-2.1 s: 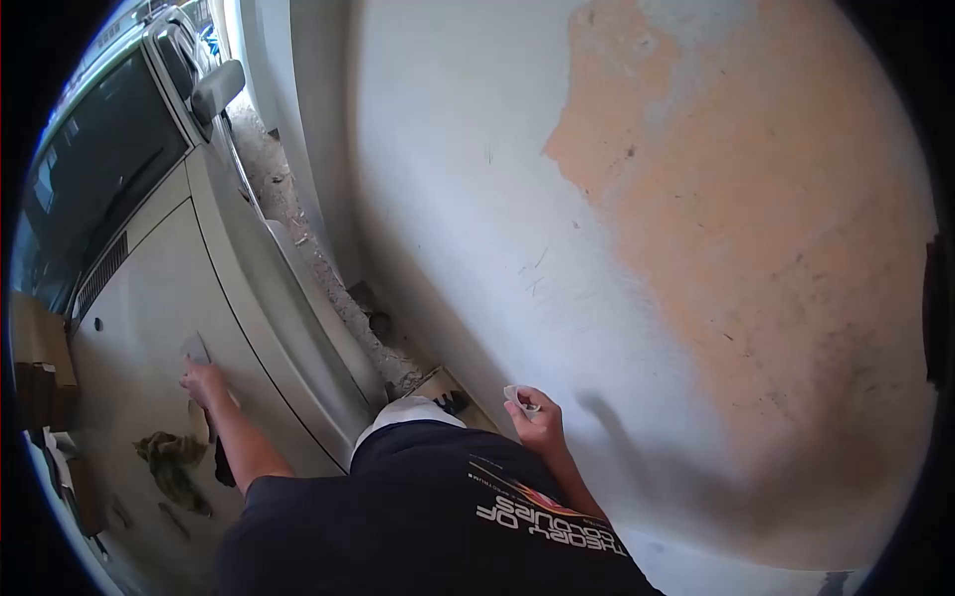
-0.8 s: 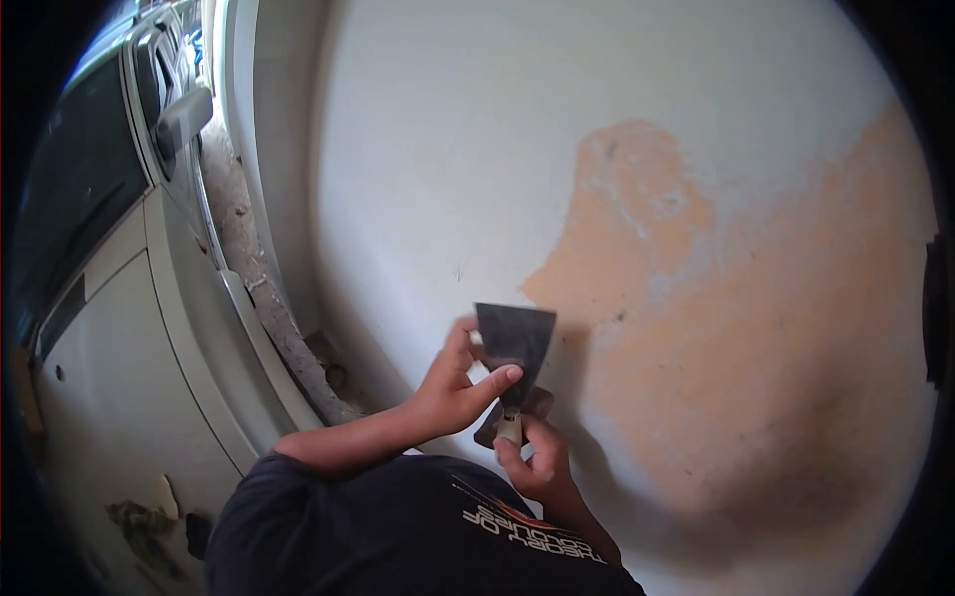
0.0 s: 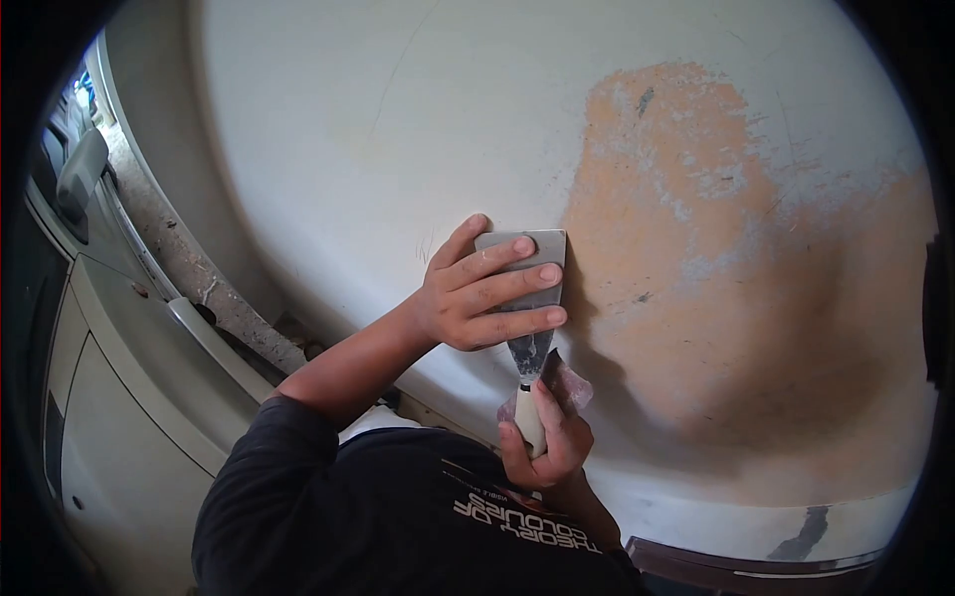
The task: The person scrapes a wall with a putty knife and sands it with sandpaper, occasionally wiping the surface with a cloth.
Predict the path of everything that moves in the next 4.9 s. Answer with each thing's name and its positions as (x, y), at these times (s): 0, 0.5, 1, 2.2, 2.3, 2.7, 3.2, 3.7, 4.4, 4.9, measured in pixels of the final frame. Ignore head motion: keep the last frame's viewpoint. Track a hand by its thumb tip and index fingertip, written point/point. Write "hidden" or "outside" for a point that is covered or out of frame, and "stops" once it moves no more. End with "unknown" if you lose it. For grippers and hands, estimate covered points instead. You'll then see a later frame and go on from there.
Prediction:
putty knife with cream handle: (528, 346) (537, 341) (548, 337) (560, 357) (564, 358) (561, 357) (559, 358) (556, 358) stops
reddish sandpaper piece: (564, 390) (574, 383) (590, 391) (611, 411) (614, 413) (615, 413) (611, 415) (606, 416) (604, 402) (601, 409)
left hand: (537, 308)/(564, 315) (546, 299)/(573, 298) (557, 302)/(585, 292) (556, 333)/(590, 299) (555, 335)/(592, 304) (559, 329)/(592, 297) (560, 327)/(589, 297) unknown
right hand: (508, 425)/(537, 377) (526, 418)/(548, 368) (536, 432)/(559, 375) (557, 461)/(569, 398) (563, 459)/(575, 398) (557, 459)/(576, 398) (552, 464)/(568, 402) (549, 458)/(566, 399) (547, 452)/(569, 391) (541, 451)/(563, 394)

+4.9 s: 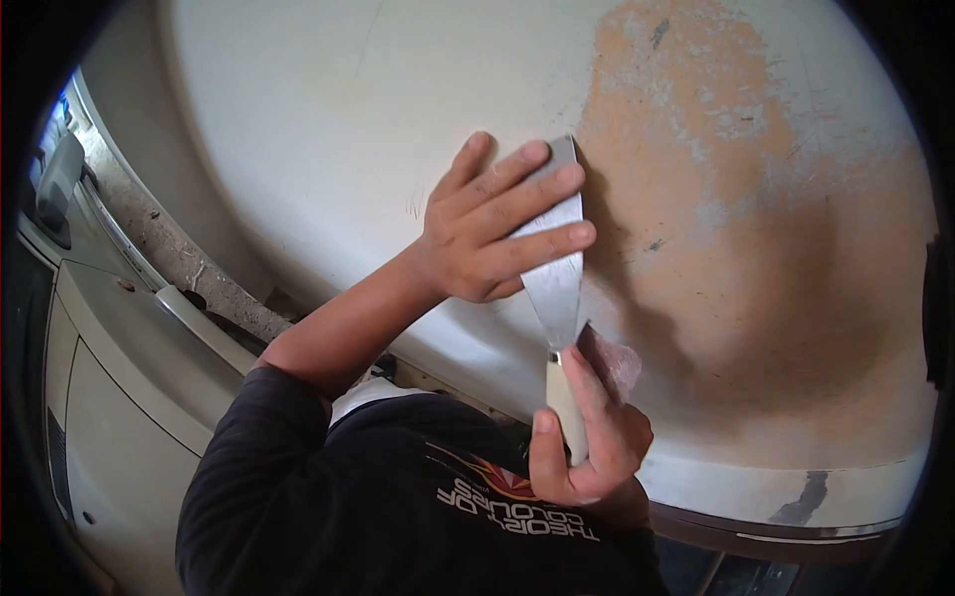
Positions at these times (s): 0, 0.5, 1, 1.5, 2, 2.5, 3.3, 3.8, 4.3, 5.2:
putty knife with cream handle: (557, 302) (555, 301) (546, 304) (543, 298) (535, 298) (537, 290) (558, 299) (555, 285) (566, 298) (556, 287)
reddish sandpaper piece: (613, 364) (609, 363) (599, 362) (596, 358) (580, 361) (583, 354) (597, 358) (599, 345) (609, 355) (602, 347)
left hand: (563, 254)/(594, 232) (559, 239)/(586, 218) (552, 239)/(576, 225) (547, 232)/(576, 217) (539, 234)/(571, 225) (539, 231)/(572, 222) (563, 224)/(599, 215) (551, 210)/(587, 205) (560, 248)/(590, 229) (572, 238)/(606, 200)
right hand: (549, 412)/(573, 347) (545, 416)/(571, 347) (541, 415)/(558, 346) (532, 412)/(557, 341) (522, 412)/(541, 337) (524, 405)/(544, 331) (538, 392)/(567, 324) (546, 378)/(575, 316) (553, 386)/(583, 320) (541, 386)/(571, 316)

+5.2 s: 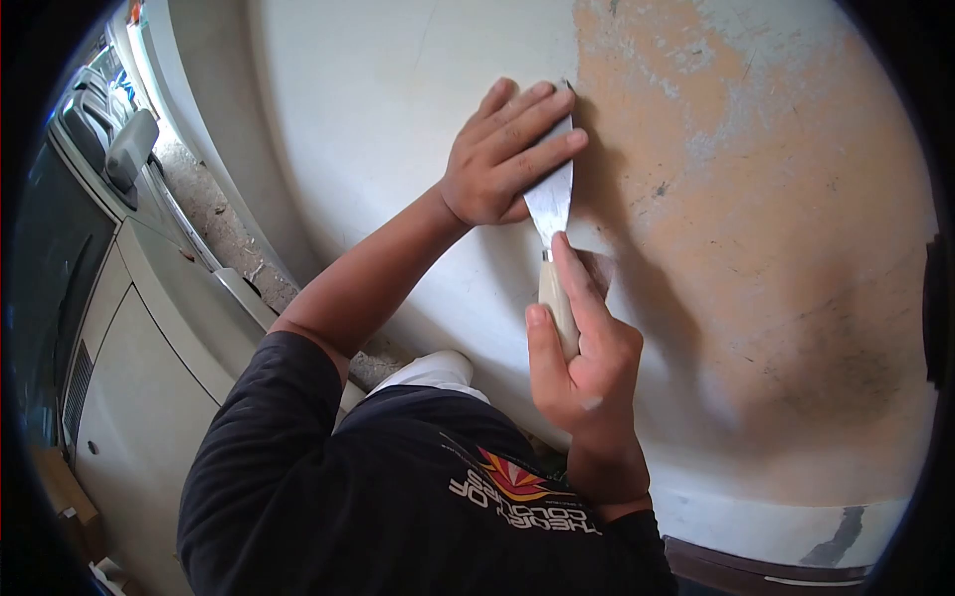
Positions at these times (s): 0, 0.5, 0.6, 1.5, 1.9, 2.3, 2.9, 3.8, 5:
left hand: (569, 184)/(591, 142) (596, 212)/(603, 149) (602, 231)/(609, 158) (605, 208)/(604, 144) (602, 196)/(601, 134) (605, 207)/(603, 142) (601, 198)/(601, 137) (600, 194)/(602, 135) (593, 212)/(595, 128)
right hand: (537, 314)/(563, 240) (545, 310)/(572, 230) (559, 326)/(572, 248) (549, 315)/(575, 230) (548, 307)/(577, 224) (551, 307)/(575, 221) (552, 302)/(568, 218) (557, 307)/(563, 225) (536, 306)/(560, 221)

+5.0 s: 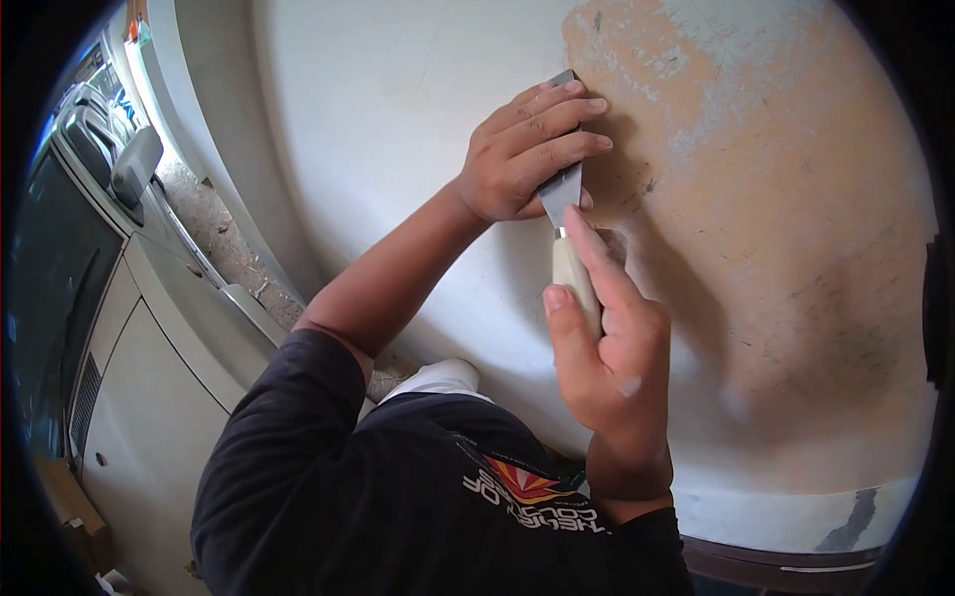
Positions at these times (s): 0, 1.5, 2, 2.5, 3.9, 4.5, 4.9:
putty knife with cream handle: (561, 201) (548, 211) (541, 226) (535, 217) (533, 218) (528, 225) (529, 226)
reddish sandpaper piece: (610, 249) (602, 256) (585, 275) (566, 266) (561, 268) (554, 271) (554, 275)
left hand: (601, 212)/(599, 137) (592, 213)/(586, 158) (577, 239)/(572, 170) (570, 232)/(565, 165) (571, 224)/(572, 173) stops
right hand: (557, 298)/(574, 219) (537, 308)/(560, 230) (530, 323)/(547, 245) (515, 321)/(540, 239) (509, 322)/(537, 237) (498, 325)/(532, 238) (504, 332)/(529, 244)

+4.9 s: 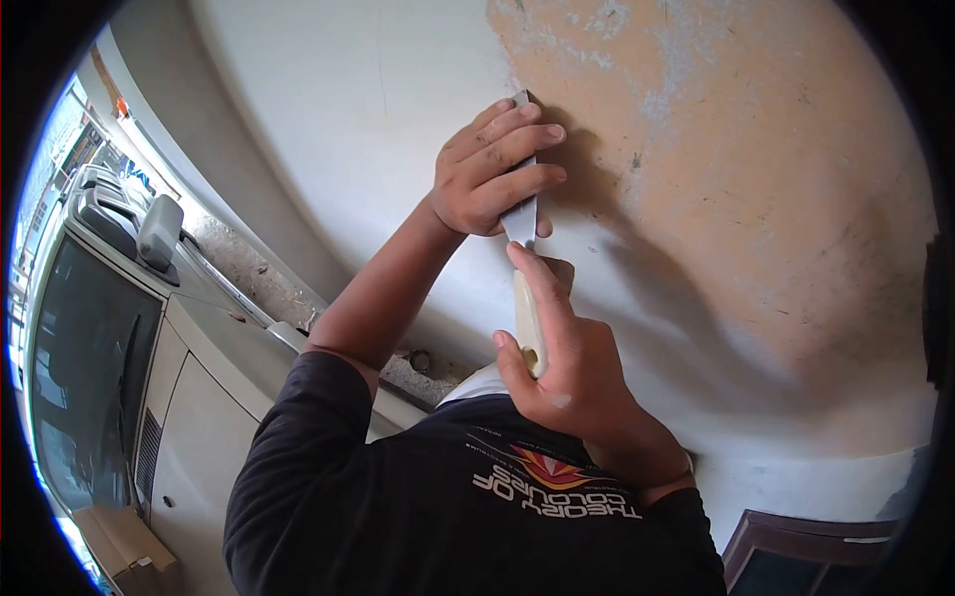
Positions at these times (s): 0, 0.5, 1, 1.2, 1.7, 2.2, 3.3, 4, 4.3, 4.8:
putty knife with cream handle: (521, 229) (526, 268) (502, 245) (531, 238) (537, 243) (539, 247) (556, 265) (529, 271) (522, 272) (563, 176)
reddish sandpaper piece: (557, 276) (574, 300) (561, 265) (585, 262) (591, 268) (594, 269) (608, 290) (585, 285) (578, 280) (616, 219)
olive green cloth: hidden hidden outside outside (279, 587) (182, 427) (426, 126) (214, 423) (283, 516) (221, 401)
left hand: (565, 220)/(557, 168) (339, 280)/(307, 238) (291, 494)/(272, 517) (277, 525)/(262, 550) (259, 586)/outside (160, 463)/(151, 439) (449, 73)/(430, 94) (195, 393)/(207, 402) (256, 505)/(242, 517) (525, 196)/(555, 172)
right hand: (516, 342)/(522, 249) (546, 354)/(552, 285) (548, 323)/(537, 260) (573, 318)/(565, 258) (579, 318)/(571, 261) (580, 318)/(572, 262) (593, 338)/(588, 286) (584, 337)/(565, 283) (575, 335)/(555, 280) (576, 279)/(588, 204)

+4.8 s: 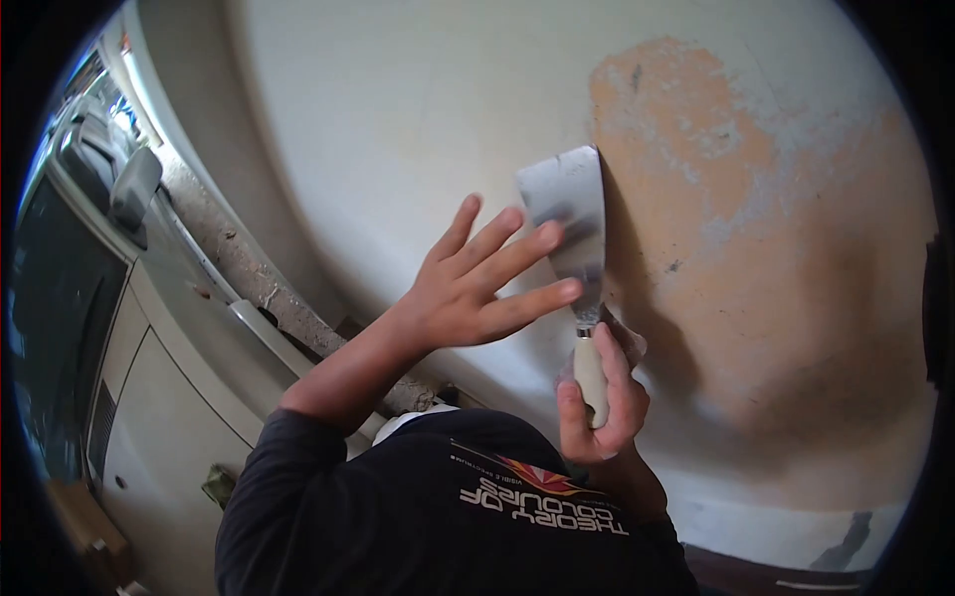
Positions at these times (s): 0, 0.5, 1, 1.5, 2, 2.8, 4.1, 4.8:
putty knife with cream handle: (582, 283) (561, 294) (554, 299) (552, 298) (553, 290) (555, 292) (563, 304) (557, 298)
reddish sandpaper piece: (621, 341) (602, 357) (586, 363) (584, 363) (588, 356) (591, 359) stops
left hand: (537, 286)/(578, 287) (587, 312)/(602, 279) (584, 313)/(594, 278) (588, 294)/(598, 283) (582, 308)/(589, 267) (585, 306)/(595, 270) (590, 289)/(608, 281) (582, 287)/(591, 261)
right hand: (569, 384)/(600, 323) (545, 400)/(581, 328) (521, 409)/(560, 332) (515, 406)/(562, 327) (515, 406)/(563, 326) (524, 406)/(567, 323) (531, 405)/(575, 328) (537, 398)/(574, 318)

